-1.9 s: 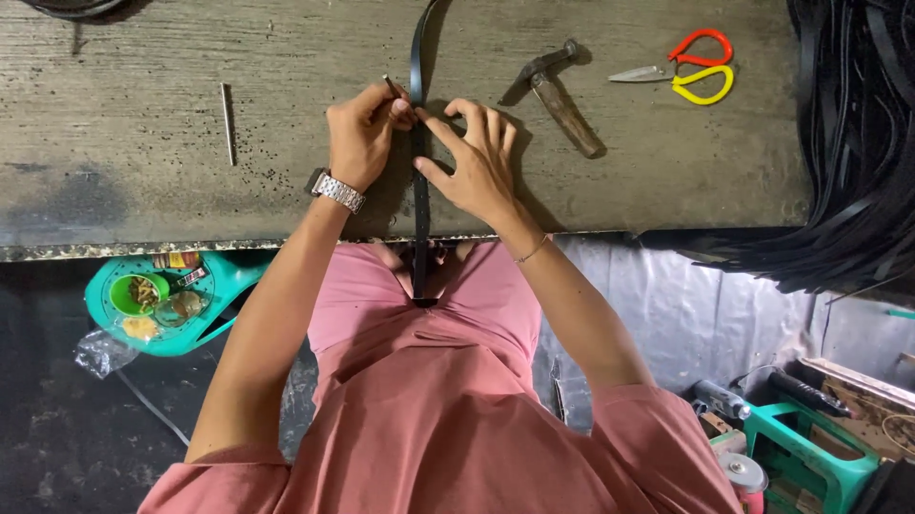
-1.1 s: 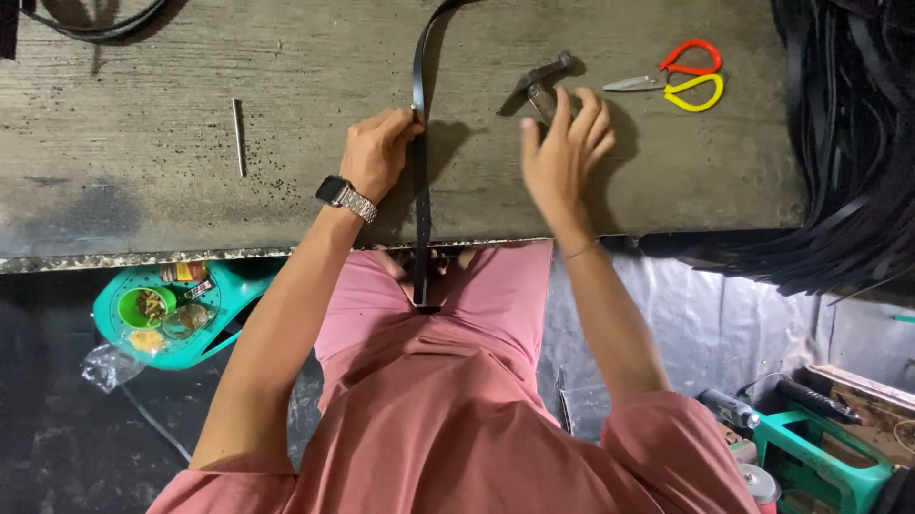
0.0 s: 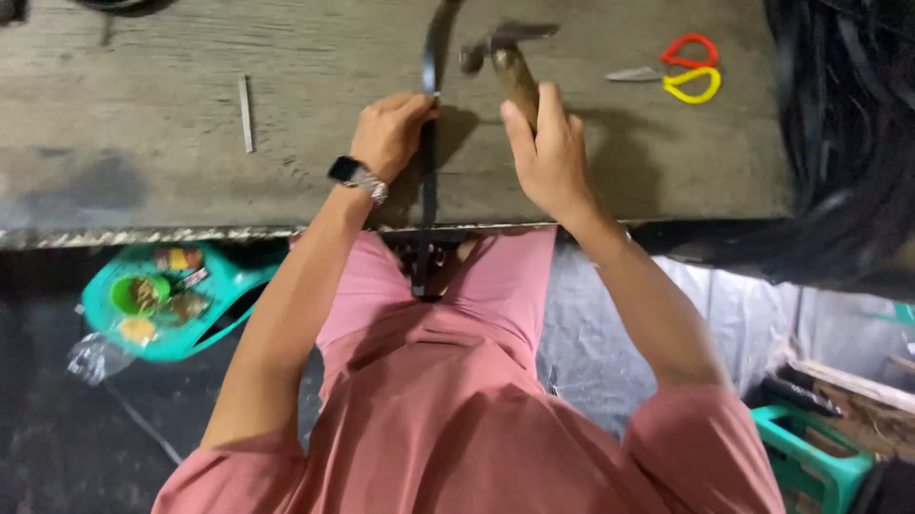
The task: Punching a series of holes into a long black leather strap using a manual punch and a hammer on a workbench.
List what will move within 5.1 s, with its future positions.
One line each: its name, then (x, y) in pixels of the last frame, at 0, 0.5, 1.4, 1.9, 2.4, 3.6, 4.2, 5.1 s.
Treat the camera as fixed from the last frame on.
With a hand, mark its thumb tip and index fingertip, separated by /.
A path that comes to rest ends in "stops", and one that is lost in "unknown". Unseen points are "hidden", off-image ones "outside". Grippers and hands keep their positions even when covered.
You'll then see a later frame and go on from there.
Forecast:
wooden-handled hammer: (518, 80) (553, 69) (553, 69) (553, 69) (553, 69) (553, 69) (556, 70) (485, 142)
thin metal hole punch: (433, 100) (437, 111) (416, 96) (420, 105) (423, 113) (431, 120) (440, 130) (442, 132)
long black leather strap: (430, 69) (430, 69) (442, 91) stops
left hand: (432, 109)/(431, 112) (437, 116)/(438, 107) (427, 103)/(421, 114) (428, 113)/(428, 121) (427, 121)/(428, 127) (431, 126)/(429, 137) (437, 130)/(432, 140) (440, 133)/(433, 141)
right hand: (510, 108)/(529, 106) (455, 115)/(449, 85) (428, 174)/(438, 128) (426, 176)/(439, 106) (426, 176)/(440, 104) (429, 175)/(440, 107) (558, 94)/(568, 94) (481, 183)/(514, 187)

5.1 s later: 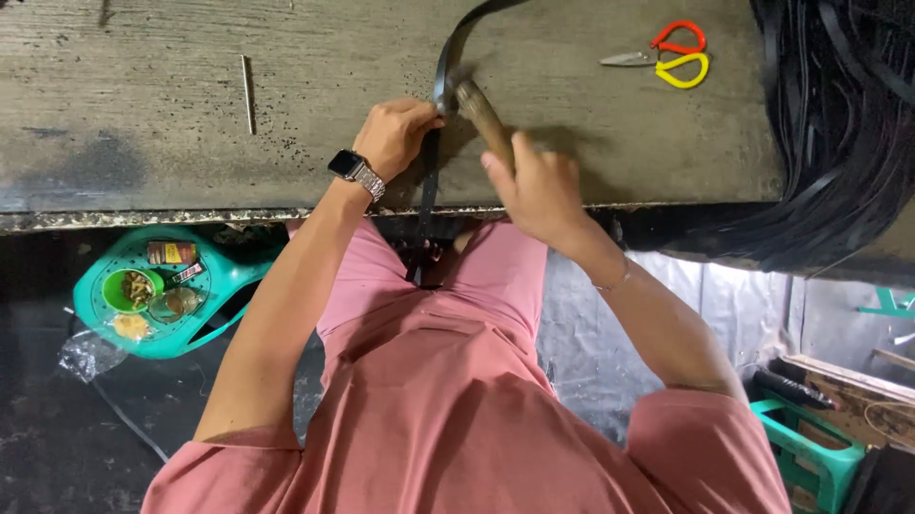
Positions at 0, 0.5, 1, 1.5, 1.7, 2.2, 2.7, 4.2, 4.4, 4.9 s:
wooden-handled hammer: (485, 120) (500, 118) (558, 80) (558, 80) (558, 80) (558, 80) (558, 80) (547, 77) (499, 99) (507, 103)
thin metal hole punch: (440, 116) (441, 111) (441, 115) (422, 91) (410, 63) (421, 77) (427, 83) (445, 94) stops
long black leather strap: (442, 74) (442, 74) (442, 74) (442, 68) (443, 58) stops
left hand: (439, 116)/(432, 124) (438, 116)/(430, 128) (443, 125)/(441, 121) (430, 86)/(429, 108) (419, 56)/(422, 73) (427, 78)/(427, 92) (425, 88)/(418, 108) (433, 101)/(440, 99) (442, 97)/(438, 104) (446, 100)/(436, 106)
right hand: (482, 159)/(514, 164) (496, 157)/(522, 172) (490, 115)/(493, 84) (434, 137)/(443, 104) (436, 135)/(439, 91) (435, 136)/(440, 88) (437, 135)/(442, 89) (528, 109)/(537, 129) (490, 123)/(506, 148) (499, 126)/(513, 161)

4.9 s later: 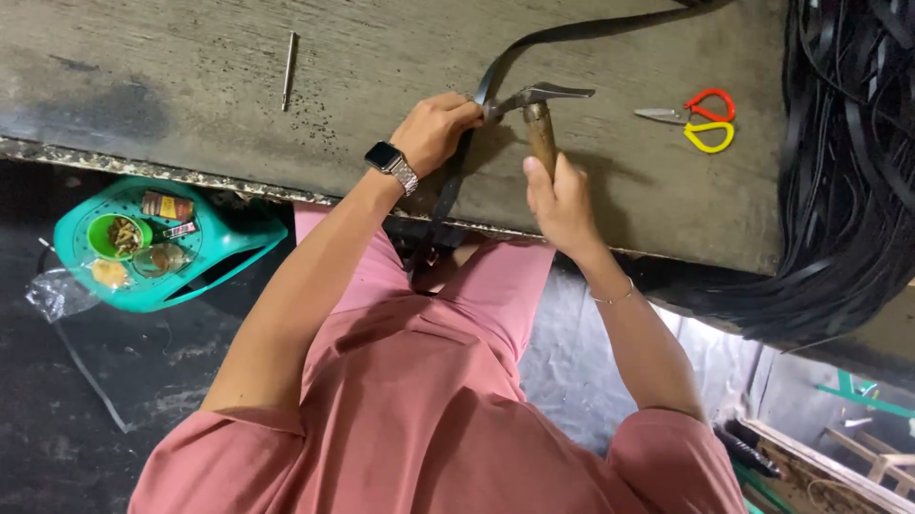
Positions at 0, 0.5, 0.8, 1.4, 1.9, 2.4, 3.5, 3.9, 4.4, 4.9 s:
wooden-handled hammer: (542, 136) (578, 122) stops
thin metal hole punch: (482, 114) (485, 116) (460, 78) (324, 61) stops
long black leather strap: (490, 79) (490, 79) (488, 77) (485, 86) (494, 77) (560, 88) outside outside hidden hidden
left hand: (483, 119)/(472, 123) (484, 120)/(481, 117) (457, 80)/(467, 99) (349, 122)/(373, 90) (454, 186)/(449, 169) (469, 193)/(493, 174) outside (474, 112)/(490, 98) (613, 222)/(614, 227) (648, 248)/(659, 255)
right hand: (532, 157)/(537, 193) (505, 141)/(509, 110) (459, 139)/(472, 124) (478, 139)/(468, 121) (457, 180)/(466, 162) (489, 216)/(479, 194) outside (586, 120)/(608, 92) (661, 231)/(672, 223) (807, 313)/(814, 306)

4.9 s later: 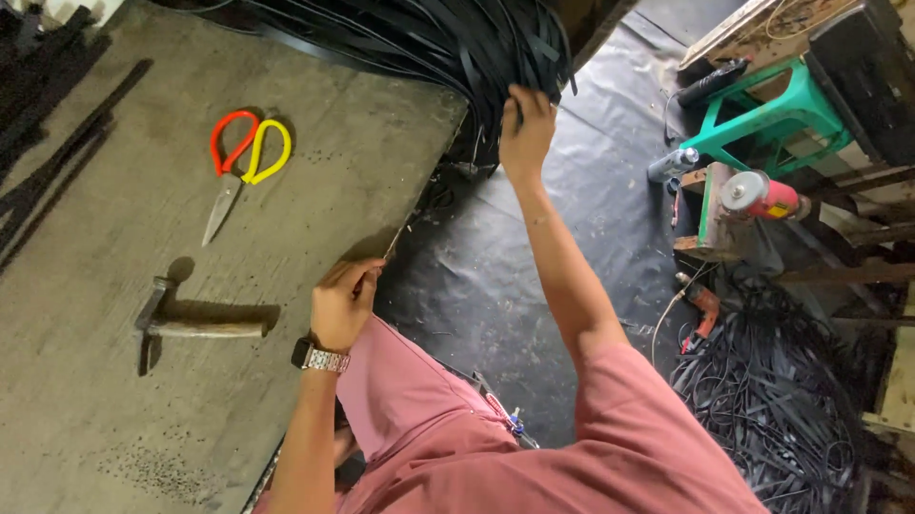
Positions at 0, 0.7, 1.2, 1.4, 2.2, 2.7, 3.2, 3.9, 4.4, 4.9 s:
long black leather strap: hidden hidden hidden hidden (66, 371) (64, 457) (69, 465) (38, 439) (35, 454) (45, 464)
left hand: (369, 272)/(381, 262) (373, 272)/(384, 264) (368, 270)/(381, 259) (326, 273)/(343, 261) outside outside (232, 511)/(260, 508) (250, 489)/(274, 496) (243, 488)/(270, 494) outside
right hand: (513, 101)/(510, 88) (501, 30)/(502, 24) (455, 48)/(452, 50) (375, 147)/(373, 145) (107, 459)/(83, 419) (101, 476)/(77, 427) (43, 464)/outside (121, 477)/(63, 442) (132, 485)/(64, 464) (141, 483)/(78, 465)

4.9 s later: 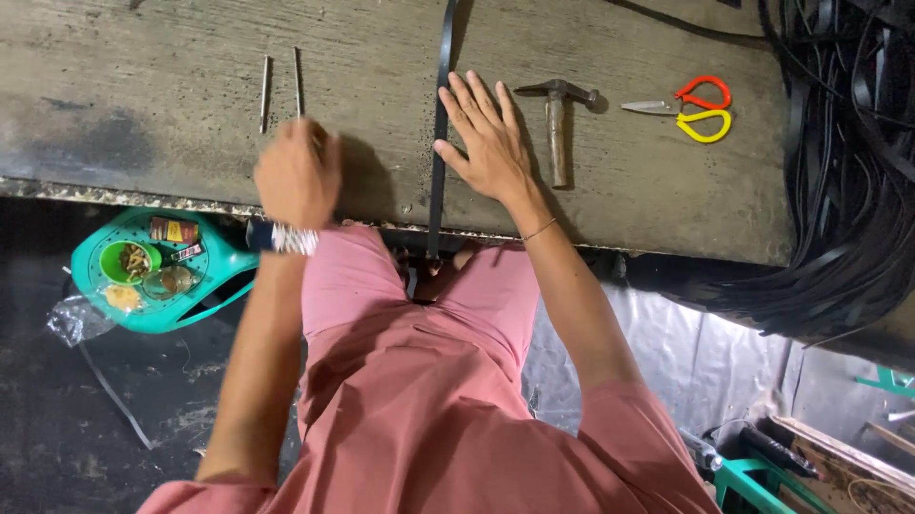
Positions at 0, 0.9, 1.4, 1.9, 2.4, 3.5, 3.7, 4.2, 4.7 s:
thin metal hole punch: (299, 84) (309, 71) (388, 86) (418, 120) (413, 122) (430, 128) (430, 127) (441, 139) (446, 148)
long black leather strap: (445, 64) (447, 60) (449, 56) (449, 58) (450, 67) (449, 77) (449, 75) (449, 75) (447, 83)
left hand: (338, 131)/(315, 141) (302, 83)/(291, 95) (380, 96)/(386, 88) (424, 112)/(424, 122) (419, 116)/(418, 124) (438, 128)/(434, 135) (435, 131)/(431, 133) (436, 143)/(438, 151) (445, 151)/(444, 154)
right hand: (434, 141)/(441, 87) (429, 154)/(445, 87) (429, 154)/(446, 85) (429, 166)/(447, 88) (432, 177)/(443, 95) (429, 181)/(442, 94) (429, 182)/(442, 94) (434, 184)/(443, 96) (554, 127)/(573, 128)

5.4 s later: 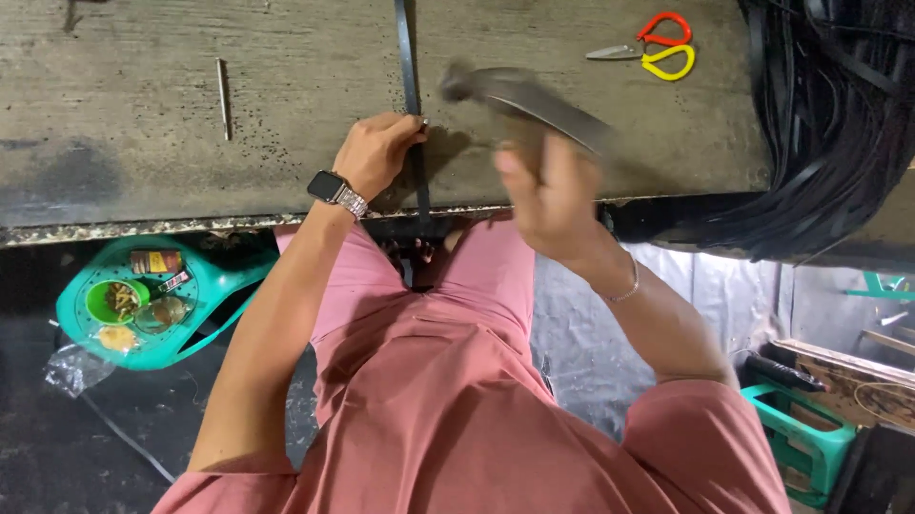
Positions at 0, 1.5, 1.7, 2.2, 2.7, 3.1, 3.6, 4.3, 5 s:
wooden-handled hammer: (532, 140) (481, 153) (541, 96) (543, 81) (543, 81) (543, 81) (543, 81) (543, 75) (514, 105)
thin metal hole punch: (422, 128) (424, 133) (425, 128) (414, 111) (401, 91) (399, 94) (402, 98) (421, 113) (423, 115)
left hand: (420, 131)/(417, 133) (424, 133)/(421, 137) (424, 132)/(420, 135) (430, 152)/(435, 154) (414, 90)/(410, 104) (409, 93)/(410, 104) (408, 105)/(407, 117) (424, 116)/(418, 122) (420, 115)/(420, 116)
right hand: (511, 154)/(523, 134) (477, 174)/(494, 182) (524, 119)/(549, 102) (419, 152)/(409, 119) (412, 154)/(420, 89) (411, 155)/(418, 91) (413, 156)/(419, 89) (543, 94)/(557, 76) (505, 130)/(519, 136)

